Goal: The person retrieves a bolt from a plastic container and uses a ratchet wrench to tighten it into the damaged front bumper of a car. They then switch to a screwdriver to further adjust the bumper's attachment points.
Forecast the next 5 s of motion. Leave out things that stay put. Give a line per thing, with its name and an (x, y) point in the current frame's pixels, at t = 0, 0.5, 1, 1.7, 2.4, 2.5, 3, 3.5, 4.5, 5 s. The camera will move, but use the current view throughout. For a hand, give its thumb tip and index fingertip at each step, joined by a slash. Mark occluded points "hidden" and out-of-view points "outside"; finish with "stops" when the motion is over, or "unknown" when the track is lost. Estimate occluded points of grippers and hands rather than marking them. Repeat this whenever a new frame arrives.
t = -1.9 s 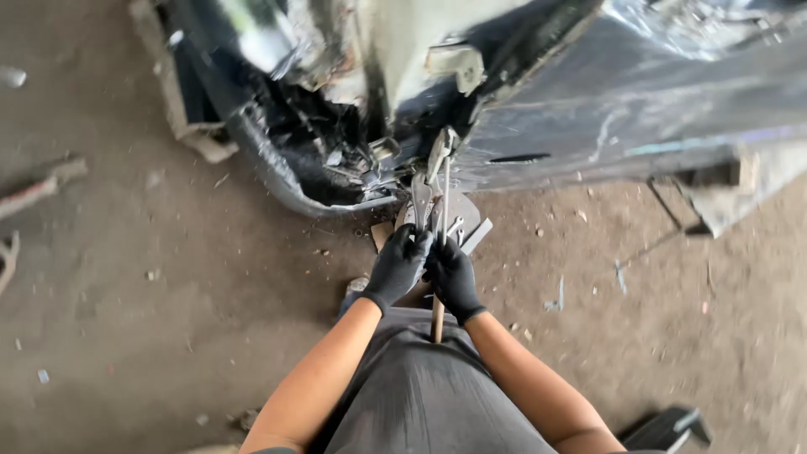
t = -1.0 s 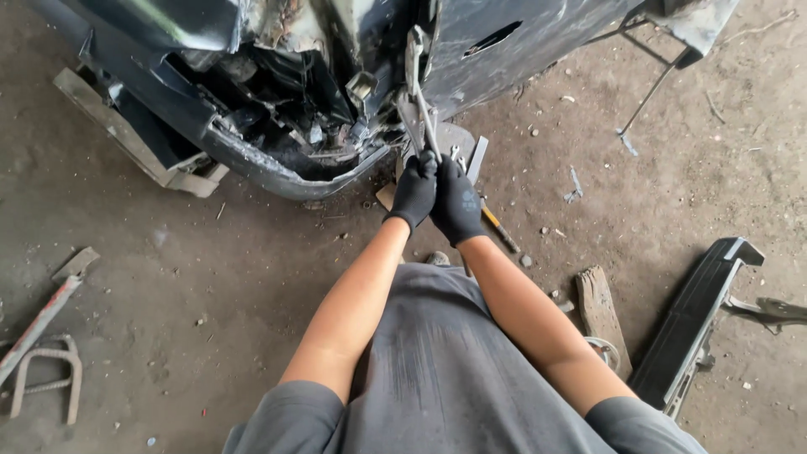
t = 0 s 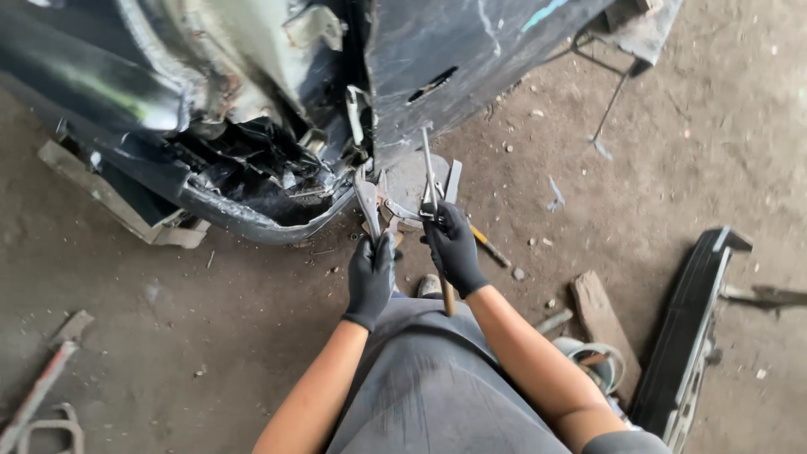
metal locking pliers: (371, 207) (519, 206) (587, 327) outside outside outside outside stops
long wooden-handled screwdriver: (436, 221) (550, 235) (579, 336) outside outside outside outside outside stops
clear plastic container: hidden hidden outside outside outside outside outside outside outside (536, 438)
small metal socket: hidden hidden hidden hidden hidden hidden hidden hidden outside (533, 435)
left hand: (389, 237)/(389, 250) (471, 238)/(468, 215) (524, 307)/(548, 283) (557, 387)/(564, 380) (561, 419)/(574, 406) (557, 421)/(570, 409) (549, 406)/(554, 394) (552, 408)/(567, 394) (584, 391)/(587, 426) (557, 389)/(567, 422)
right hand: (427, 221)/(428, 206) (494, 225)/(494, 210) (547, 307)/(549, 298) (578, 418)/(590, 419) (552, 440)/(553, 438) (550, 439)/(550, 437) (533, 442)/outside (554, 403)/(566, 407) outside outside

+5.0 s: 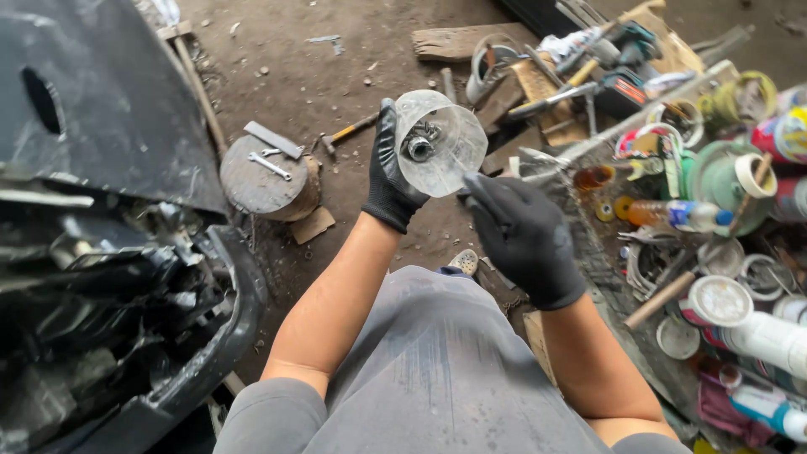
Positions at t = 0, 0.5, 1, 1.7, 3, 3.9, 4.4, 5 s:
clear plastic container: (438, 144) (464, 176) (484, 171) (454, 143) (443, 142) (479, 121) (478, 131) (475, 110)
small metal socket: (420, 149) (437, 172) (451, 168) hidden hidden hidden hidden (574, 135)
left hand: (384, 103)/(431, 100) (388, 138)/(431, 120) (400, 135)/(438, 115) (410, 131)/(431, 112) (405, 121)/(426, 110) (426, 97)/(459, 89) (434, 108)/(450, 107) (425, 75)/(463, 74)
right hand: (476, 205)/(470, 177) (602, 191)/(590, 163) (595, 212)/(570, 184) (443, 159)/(424, 136) (464, 161)/(452, 144) (470, 172)/(466, 162) (446, 133)/(445, 111) (585, 136)/(569, 119)

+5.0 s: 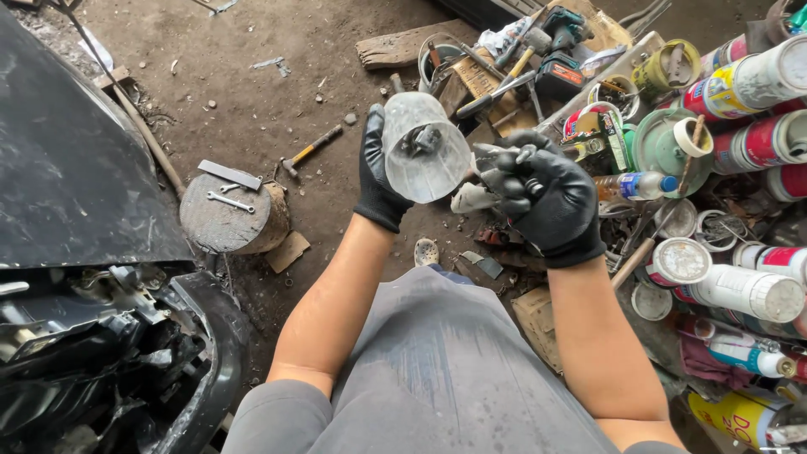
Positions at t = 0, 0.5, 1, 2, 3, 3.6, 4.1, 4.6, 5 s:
clear plastic container: (422, 148) (420, 151) (492, 165) (503, 124) (457, 137) (449, 145) (470, 141) (462, 161) (465, 163)
small metal socket: (526, 155) (492, 178) hidden hidden hidden hidden hidden hidden hidden
left hand: (374, 112)/(412, 104) (380, 97)/(430, 94) (448, 112)/(455, 117) (514, 143)/(516, 130) (479, 149)/(478, 144) (469, 161)/(468, 156) (455, 177)/(453, 170) (468, 169)/(478, 156) (468, 169)/(485, 151)
right hand: (538, 153)/(518, 139) (525, 136)/(463, 141) (535, 124)/(484, 104) (543, 117)/(499, 98) (500, 128)/(460, 112) (489, 136)/(454, 121) (506, 138)/(460, 118) (495, 152)/(454, 137) (500, 153)/(460, 135)

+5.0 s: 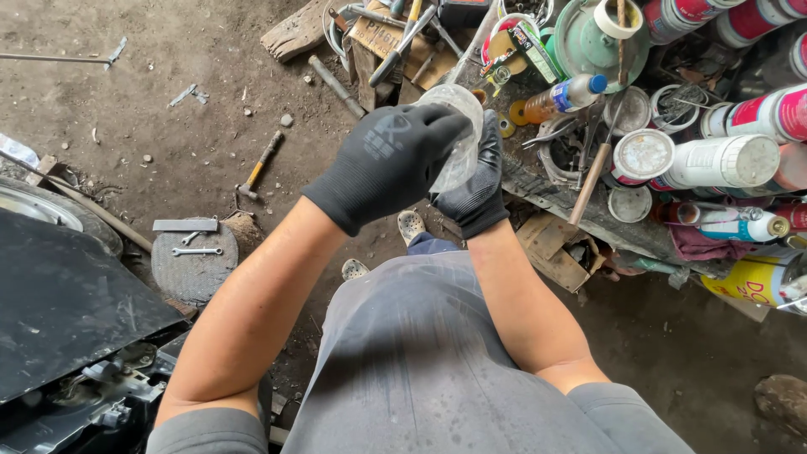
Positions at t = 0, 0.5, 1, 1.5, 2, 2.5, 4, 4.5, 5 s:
clear plastic container: (454, 129) (465, 119) (508, 166) (541, 209) (509, 214) (536, 225) (718, 233) (540, 177) (552, 157)
left hand: (445, 152)/(464, 127) (452, 162)/(452, 152) (480, 143)/(471, 145) (454, 157)/(449, 156) (446, 163)/(438, 164) (434, 168)/(435, 166) (446, 219)/(452, 212) (455, 198)/(461, 189) (462, 192)/(463, 183)
right hand: (494, 112)/(445, 96) (506, 117)/(439, 113) (496, 131)/(450, 107) (469, 135)/(424, 116) (462, 141)/(420, 124) (475, 142)/(431, 119) (436, 216)/(432, 177) (467, 175)/(452, 158) (460, 199)/(460, 203)

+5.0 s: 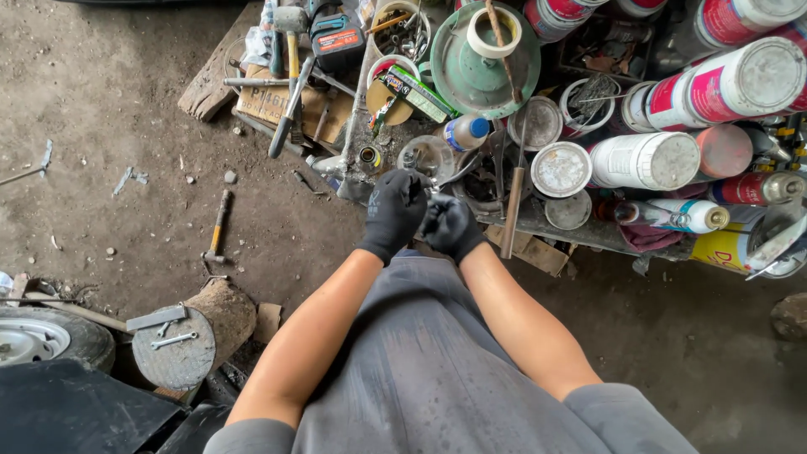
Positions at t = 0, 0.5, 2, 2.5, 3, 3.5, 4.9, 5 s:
ratchet wrench with black and yellow grip: (293, 106) (293, 106) (293, 106) (317, 155) (338, 164) (307, 273) outside outside
small metal socket: (429, 192) (429, 197) hidden (389, 243) (421, 243) hidden outside outside
small metal bolts: (412, 203) (415, 195) (353, 206) hidden hidden hidden hidden hidden
left hand: (423, 191)/(422, 183) (414, 200)/(415, 194) (368, 208)/(364, 183) (339, 182)/(311, 174) (352, 199)/(341, 203) (316, 330)/(292, 306) outside outside
right hand: (436, 196)/(435, 200) (440, 204)/(431, 199) (393, 182)/(381, 184) (399, 228)/(383, 238) (425, 233)/(412, 227) (366, 205)/(337, 197) outside outside

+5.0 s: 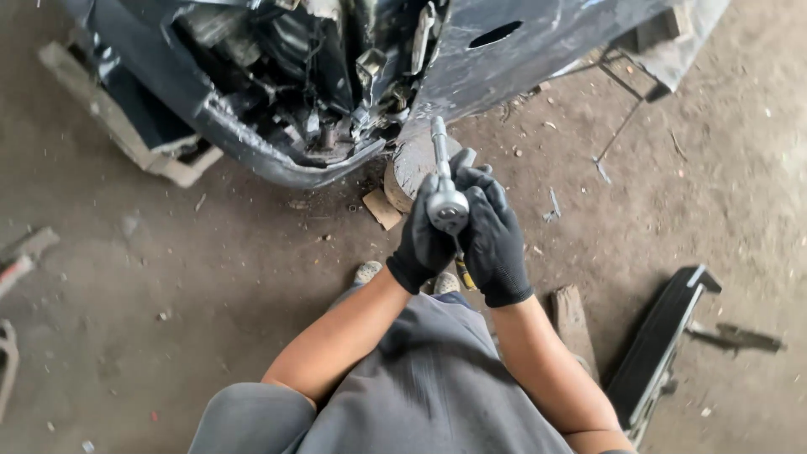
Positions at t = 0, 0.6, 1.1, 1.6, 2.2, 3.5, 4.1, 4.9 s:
ratchet wrench with black and yellow grip: (451, 227) (478, 210) (470, 207) (456, 226) (453, 214) (473, 182) (466, 192) (447, 208)
small metal socket: (438, 125) (447, 149) hidden hidden (381, 162) (377, 114) (376, 135) (358, 127)
small metal bolts: hidden hidden (472, 188) hidden hidden (429, 202) (393, 164) hidden
left hand: (428, 176)/(467, 154) (438, 180)/(475, 140) (417, 179)/(447, 146) (405, 168)/(444, 151) (393, 169)/(443, 155) (396, 163)/(419, 165) (356, 118)/(398, 136) (376, 107)/(387, 135)
right hand: (477, 189)/(461, 177) (479, 225)/(491, 168) (536, 181)/(530, 134) (424, 192)/(434, 122) (418, 185)/(423, 151) (463, 145)/(467, 110) (450, 172)/(451, 133) (429, 214)/(423, 178)

